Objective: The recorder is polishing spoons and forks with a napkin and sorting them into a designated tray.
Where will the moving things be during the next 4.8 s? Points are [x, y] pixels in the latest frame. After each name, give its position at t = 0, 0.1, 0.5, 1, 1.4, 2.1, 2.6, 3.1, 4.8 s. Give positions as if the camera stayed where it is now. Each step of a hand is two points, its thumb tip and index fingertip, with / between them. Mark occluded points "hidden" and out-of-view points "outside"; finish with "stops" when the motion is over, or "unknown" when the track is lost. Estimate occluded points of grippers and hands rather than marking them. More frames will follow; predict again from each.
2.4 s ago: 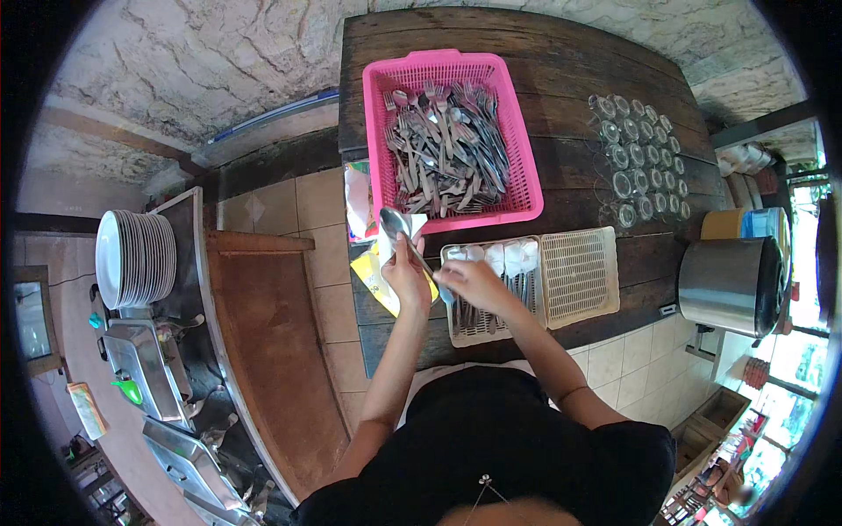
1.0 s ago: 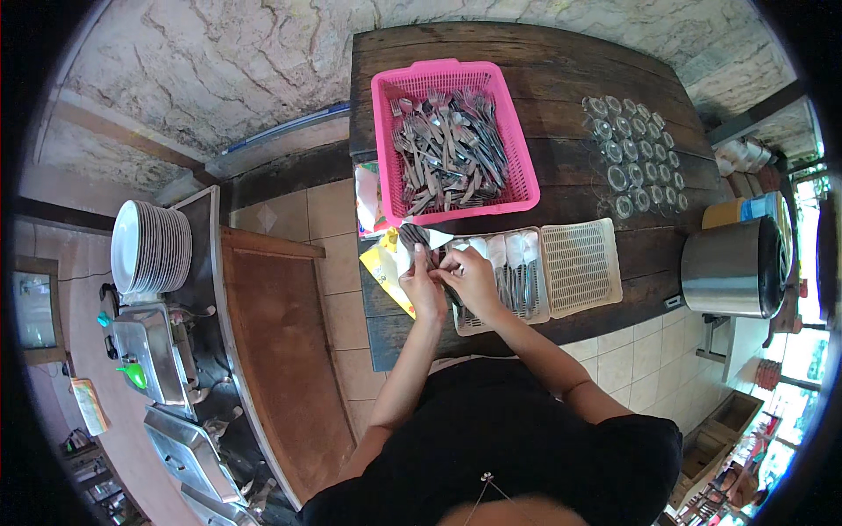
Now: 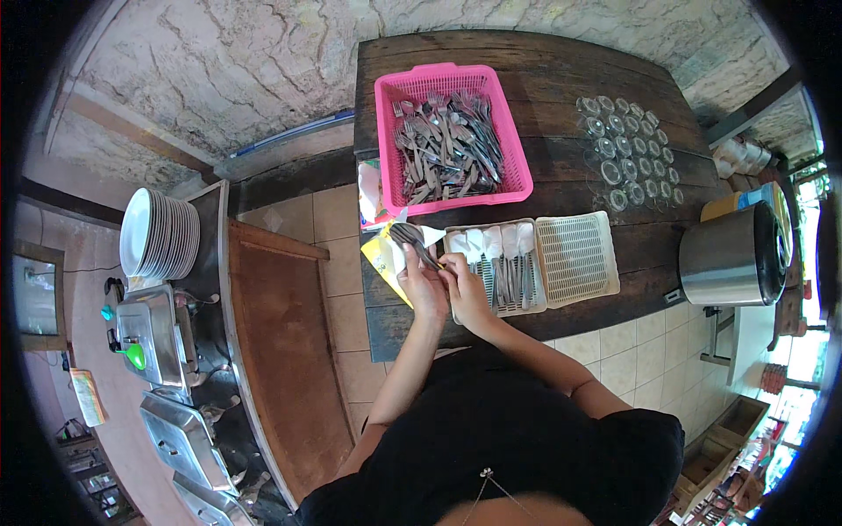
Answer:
metal spoon and fork pair: [425, 255] [425, 254] [433, 250] [432, 251] [453, 251] [513, 234] [516, 252] [502, 222] [481, 259]
white paper napkin: [416, 243] [417, 243] [414, 246] [413, 250] [432, 254] [473, 234] [462, 254] [461, 249] [440, 254]
left hand: [406, 248]/[415, 242] [402, 249]/[413, 241] [407, 249]/[419, 236] [423, 245]/[427, 236] [439, 249]/[439, 241] [439, 270]/[425, 248] [441, 256]/[432, 250] [489, 276]/[480, 243] [409, 256]/[392, 223]
right hand: [444, 273]/[447, 259] [445, 271]/[447, 256] [448, 265]/[444, 241] [450, 264]/[455, 236] [457, 248]/[457, 237] [521, 234]/[507, 215] [522, 263]/[496, 252] [508, 227]/[483, 212] [477, 268]/[494, 263]

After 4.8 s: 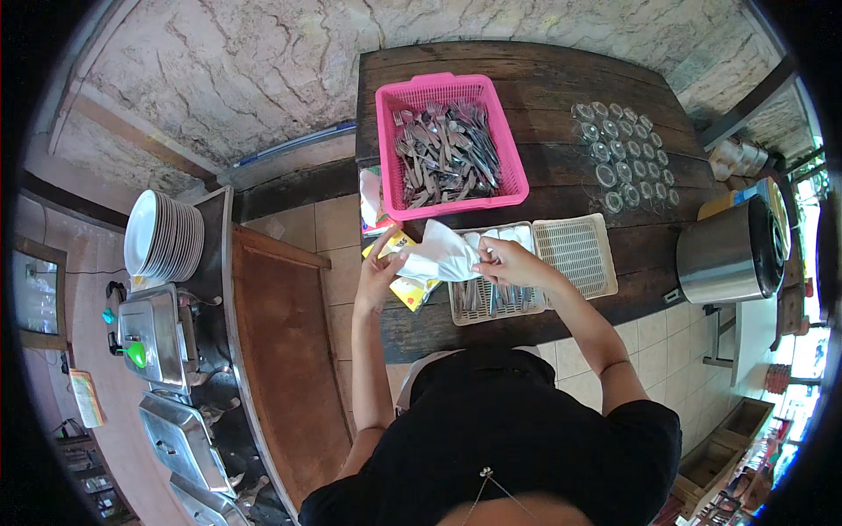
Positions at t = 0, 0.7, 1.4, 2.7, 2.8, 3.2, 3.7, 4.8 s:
metal spoon and fork pair: [479, 259] [481, 255] [479, 262] [492, 271] [490, 273] [484, 270] [488, 268] [474, 282]
white paper napkin: [439, 255] [434, 258] [438, 260] [455, 264] [454, 267] [447, 273] [453, 259] [451, 261]
left hand: [409, 257]/[392, 226] [446, 282]/[442, 270] [462, 269]/[466, 267] [414, 266]/[422, 244] [422, 263]/[437, 236] [457, 271]/[463, 260] [458, 281]/[454, 277] [462, 281]/[454, 262]
right hand: [475, 268]/[491, 262] [480, 260]/[501, 256] [473, 265]/[485, 260] [491, 288]/[508, 282] [490, 290]/[508, 284] [486, 291]/[504, 282] [480, 276]/[484, 261] [471, 279]/[476, 270]

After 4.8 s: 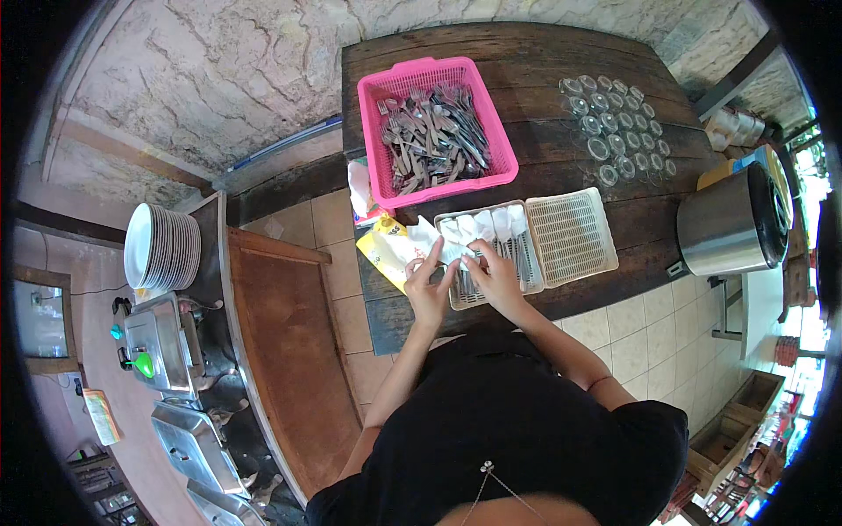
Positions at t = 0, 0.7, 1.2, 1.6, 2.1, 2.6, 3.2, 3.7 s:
white paper napkin: [443, 245] [460, 233] [455, 240] [453, 239] [450, 238] [453, 243] [453, 243] hidden
white paper napkin: hidden [389, 250] [389, 250] [389, 250] [389, 250] [392, 255] [394, 252] [411, 242]
left hand: [455, 264]/[445, 246] [456, 235]/[456, 225] [448, 243]/[439, 240] [445, 244]/[436, 241] [425, 252]/[417, 247] [397, 273]/[386, 263] [391, 263]/[381, 255] [418, 250]/[419, 249]
right hand: [464, 262]/[470, 252] [466, 238]/[466, 220] [457, 240]/[459, 232] [458, 242]/[466, 236] [442, 245]/[448, 239] [405, 269]/[409, 265] [404, 261]/[409, 257] [432, 249]/[435, 241]

